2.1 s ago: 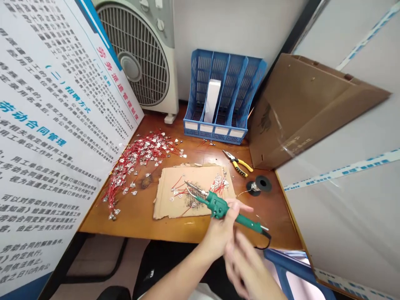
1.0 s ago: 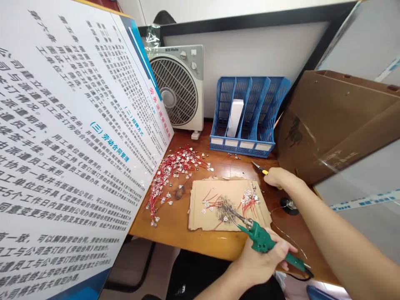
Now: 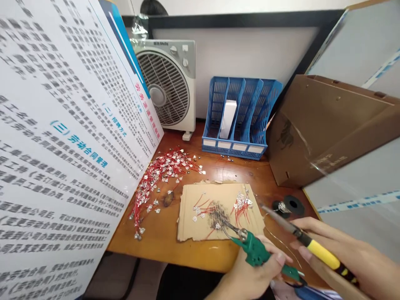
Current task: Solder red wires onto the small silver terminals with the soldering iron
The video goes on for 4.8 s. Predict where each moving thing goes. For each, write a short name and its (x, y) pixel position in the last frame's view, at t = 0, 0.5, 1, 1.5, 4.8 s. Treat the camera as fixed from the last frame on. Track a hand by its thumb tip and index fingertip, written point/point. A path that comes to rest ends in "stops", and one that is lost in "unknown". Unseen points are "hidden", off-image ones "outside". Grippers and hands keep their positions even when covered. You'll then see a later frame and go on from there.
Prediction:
green soldering iron: (256, 250) (259, 260) (262, 264) (263, 264) (265, 267)
yellow-handled pliers: (303, 238) (271, 249) (263, 250) (266, 253) hidden
left hand: (284, 256)/(291, 264) (295, 265)/(293, 263) (300, 276)/(286, 280) (299, 279)/(289, 281) (302, 287)/(286, 276)
right hand: (299, 264)/(284, 240) (298, 272)/(294, 275) (294, 272)/(284, 275) (300, 279)/(290, 283) unknown

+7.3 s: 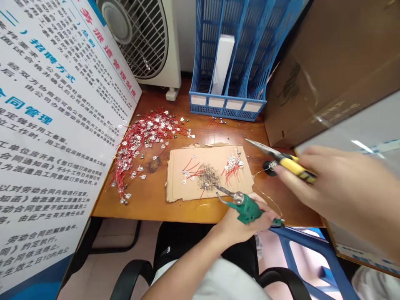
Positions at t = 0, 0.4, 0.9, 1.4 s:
green soldering iron: (248, 209) (245, 205) (244, 197) (272, 195)
yellow-handled pliers: (283, 159) (244, 139) (245, 144) (245, 144)
left hand: (278, 216)/(279, 219) (272, 207)/(277, 212) (270, 193)/(280, 203) (286, 222)/(262, 208)
right hand: (271, 160)/(294, 174) (245, 140)/(251, 135) (277, 214)/(277, 227) (285, 192)/(273, 206)

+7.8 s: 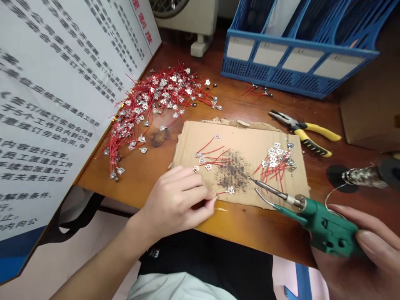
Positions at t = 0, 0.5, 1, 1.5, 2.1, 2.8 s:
green soldering iron: (328, 229) (339, 221) (353, 220) (363, 219) (386, 215) (382, 216)
silver terminal with red wire: (229, 190) (228, 191) (230, 187) (231, 187) (272, 161) hidden
silver terminal with red wire: (217, 137) (217, 137) (217, 137) (217, 137) (217, 137) (230, 142)
left hand: (210, 190)/(208, 200) (211, 193)/(207, 200) (213, 190)/(213, 193) (213, 190)/(216, 191) (261, 165)/(252, 157) (213, 149)/(209, 153)
right hand: (341, 224)/(334, 209) (364, 221)/(338, 202) (386, 224)/(350, 202) outside/(357, 200) outside/(379, 220) outside/(367, 198)

